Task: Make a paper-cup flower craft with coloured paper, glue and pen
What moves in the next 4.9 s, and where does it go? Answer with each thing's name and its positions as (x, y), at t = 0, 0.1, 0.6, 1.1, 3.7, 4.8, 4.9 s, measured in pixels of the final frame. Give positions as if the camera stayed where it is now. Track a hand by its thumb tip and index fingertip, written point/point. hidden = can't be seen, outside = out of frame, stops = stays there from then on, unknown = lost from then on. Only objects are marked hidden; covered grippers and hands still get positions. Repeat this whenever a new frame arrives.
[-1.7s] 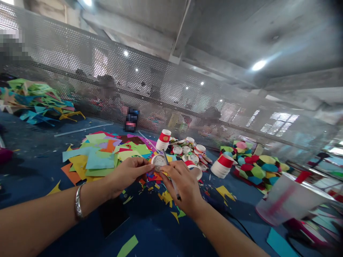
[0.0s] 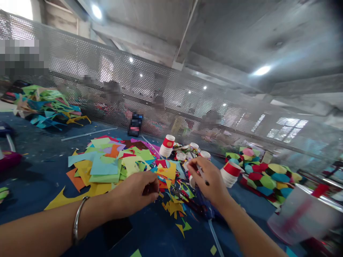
ballpoint pen: (202, 174) (196, 182) (181, 198) (178, 201) (186, 202) (182, 199) (181, 197)
left hand: (157, 194)/(156, 194) (159, 195)/(157, 196) (168, 196)/(164, 202) (158, 205)/(159, 209) outside (151, 178)/(147, 181) (152, 179)/(147, 182)
right hand: (190, 166)/(190, 168) (184, 173)/(184, 176) (167, 197)/(171, 201) (162, 206)/(169, 203) (172, 192)/(173, 197) (185, 194)/(176, 198) (185, 192)/(175, 195)

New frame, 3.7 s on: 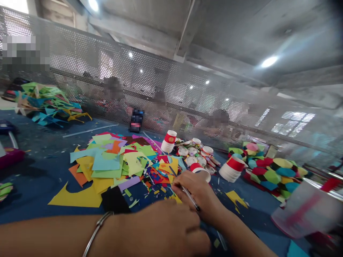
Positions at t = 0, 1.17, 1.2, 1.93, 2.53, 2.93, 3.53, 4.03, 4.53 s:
ballpoint pen: (189, 197) (184, 194) (184, 192) hidden hidden hidden hidden hidden hidden
red and white paper cup: (170, 138) (170, 138) (170, 138) (167, 141) (163, 143) (161, 157) (165, 161) (168, 165) (170, 157)
left hand: outside (153, 173)/(149, 176) (154, 174)/(149, 177) (158, 179)/(156, 180) (161, 159)/(156, 138) (163, 165)/(160, 148) (166, 165)/(159, 152) (167, 172)/(163, 154) (167, 162)/(163, 147)
right hand: (175, 187)/(175, 192) (188, 189)/(178, 193) (187, 187)/(178, 190) unknown

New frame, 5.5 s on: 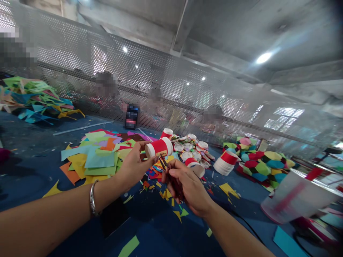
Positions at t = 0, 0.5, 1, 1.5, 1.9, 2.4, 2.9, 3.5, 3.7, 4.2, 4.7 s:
red and white paper cup: (160, 148) (160, 148) (161, 150) (162, 151) (161, 149) (166, 152) (170, 153) stops
left hand: (158, 157)/(152, 144) (159, 158)/(151, 145) (159, 160)/(154, 147) (161, 161)/(154, 148) (160, 161)/(151, 151) (163, 166)/(154, 154) (165, 162)/(159, 156) (166, 163)/(161, 157) (167, 163)/(162, 157) (166, 165)/(163, 156) (162, 167)/(164, 156)
right hand: (169, 171)/(167, 174) (169, 166)/(169, 175) (169, 164)/(170, 173) (169, 162)/(168, 170) (168, 162)/(168, 172) (168, 161)/(165, 173) (170, 160)/(170, 174) (170, 161)/(172, 176) (171, 162)/(173, 176) (171, 162)/(172, 176) (171, 163)/(174, 178)

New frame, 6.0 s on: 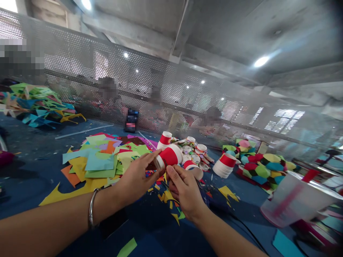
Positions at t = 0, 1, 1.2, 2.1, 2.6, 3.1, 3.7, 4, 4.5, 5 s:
left hand: (163, 170)/(164, 151) (164, 165)/(166, 151) (163, 165)/(165, 152) (163, 167)/(164, 152) (164, 164)/(162, 149) (163, 160)/(161, 151) (164, 166)/(163, 151) (164, 167)/(163, 151) (165, 157)/(163, 156) (164, 161)/(163, 154)

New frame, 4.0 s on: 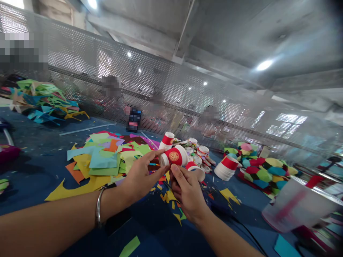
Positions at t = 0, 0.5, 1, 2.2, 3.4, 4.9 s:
left hand: (168, 167)/(167, 152) (169, 158)/(167, 156) (168, 161)/(167, 154) (170, 159)/(163, 158) (169, 165)/(165, 157) (170, 165)/(164, 155)

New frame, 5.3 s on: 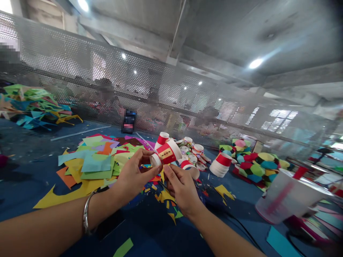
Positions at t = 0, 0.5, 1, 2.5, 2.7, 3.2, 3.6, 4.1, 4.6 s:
red and white paper cup: (167, 153) (152, 154) (138, 155) hidden hidden hidden hidden hidden hidden
white cup bottom with red edge: hidden (152, 158) (160, 168) (159, 161) (159, 162) stops
left hand: (162, 166)/(155, 157) (158, 162)/(153, 150) (166, 175)/(162, 160) (164, 168)/(158, 154) (166, 171)/(158, 156) (163, 167)/(158, 157) (164, 168)/(158, 158) (164, 168)/(157, 159) (163, 165)/(157, 158)
right hand: (165, 165)/(170, 182) (168, 161)/(173, 176) (167, 162)/(169, 174) (165, 170)/(165, 176) (164, 171)/(167, 178) (165, 170)/(170, 179) stops

